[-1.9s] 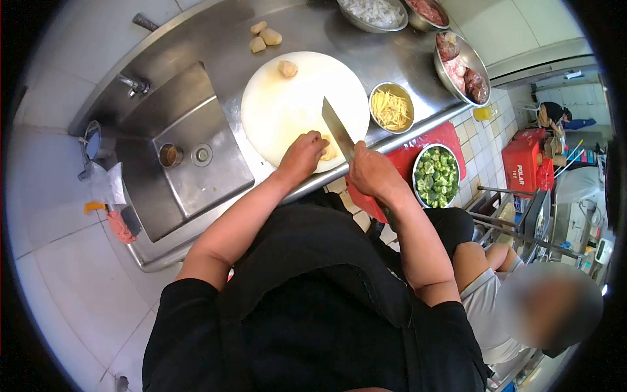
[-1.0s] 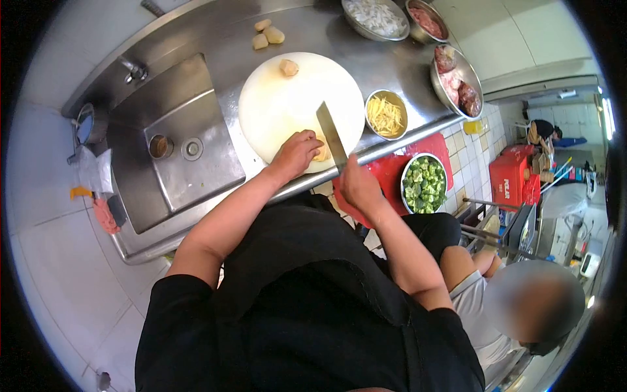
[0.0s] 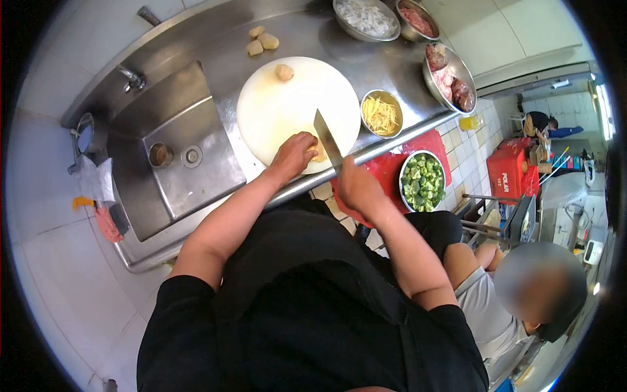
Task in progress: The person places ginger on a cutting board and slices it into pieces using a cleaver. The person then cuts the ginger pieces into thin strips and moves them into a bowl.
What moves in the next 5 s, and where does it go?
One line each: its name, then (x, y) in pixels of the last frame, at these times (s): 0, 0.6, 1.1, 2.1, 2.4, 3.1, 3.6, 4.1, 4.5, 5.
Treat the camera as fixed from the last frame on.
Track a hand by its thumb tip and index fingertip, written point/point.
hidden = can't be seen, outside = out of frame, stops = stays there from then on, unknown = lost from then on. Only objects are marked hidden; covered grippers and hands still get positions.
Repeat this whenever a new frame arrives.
steel cleaver: (328, 143) (325, 133) (326, 136) (323, 139) (324, 145) (325, 141) (323, 145) (320, 133) (320, 134) (322, 139)
right hand: (346, 176)/(350, 168) (338, 164)/(346, 156) (342, 160)/(347, 153) (336, 172)/(342, 163) (335, 179)/(343, 170) (342, 172)/(347, 163) (332, 177)/(341, 173) (337, 161)/(342, 155) stops

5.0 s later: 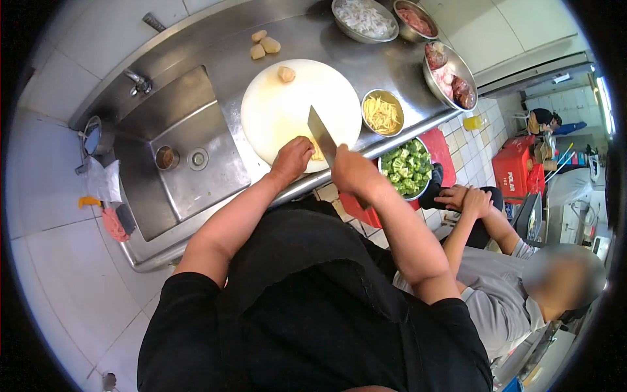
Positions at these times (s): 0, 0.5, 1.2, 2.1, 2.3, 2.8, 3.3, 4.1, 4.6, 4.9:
right hand: (339, 162)/(344, 156) (338, 180)/(346, 172) (338, 165)/(343, 157) (333, 181)/(340, 174) (337, 162)/(341, 154) (333, 178)/(341, 173) (336, 168)/(340, 161) stops

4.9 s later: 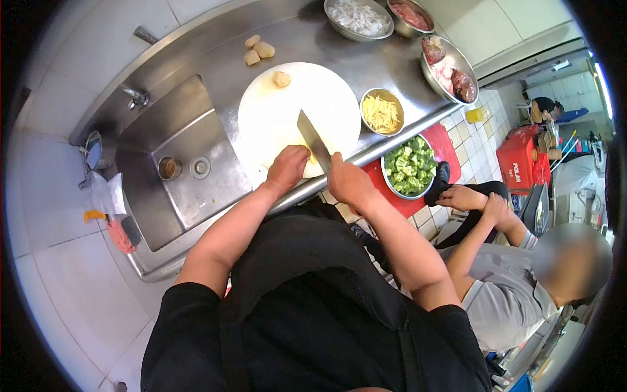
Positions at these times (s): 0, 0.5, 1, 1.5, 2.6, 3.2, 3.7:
steel cleaver: (315, 142) (319, 153) (319, 161) (317, 155) (324, 140) (329, 171) (355, 167)
pile of sliced ginger: (312, 157) (313, 156) (318, 148) (317, 148) (316, 150) (323, 145) (320, 150)
left hand: (308, 156)/(309, 151) (307, 155)/(308, 151) (305, 157)/(306, 152) (305, 156)/(306, 152) (296, 145)/(296, 142) (325, 153)/(312, 153) (323, 128)/(320, 128)
right hand: (336, 170)/(340, 163) (341, 180)/(344, 174) (337, 192)/(341, 185) (338, 187)/(341, 181) (348, 175)/(352, 166) (346, 188)/(355, 177) (371, 198)/(375, 197)

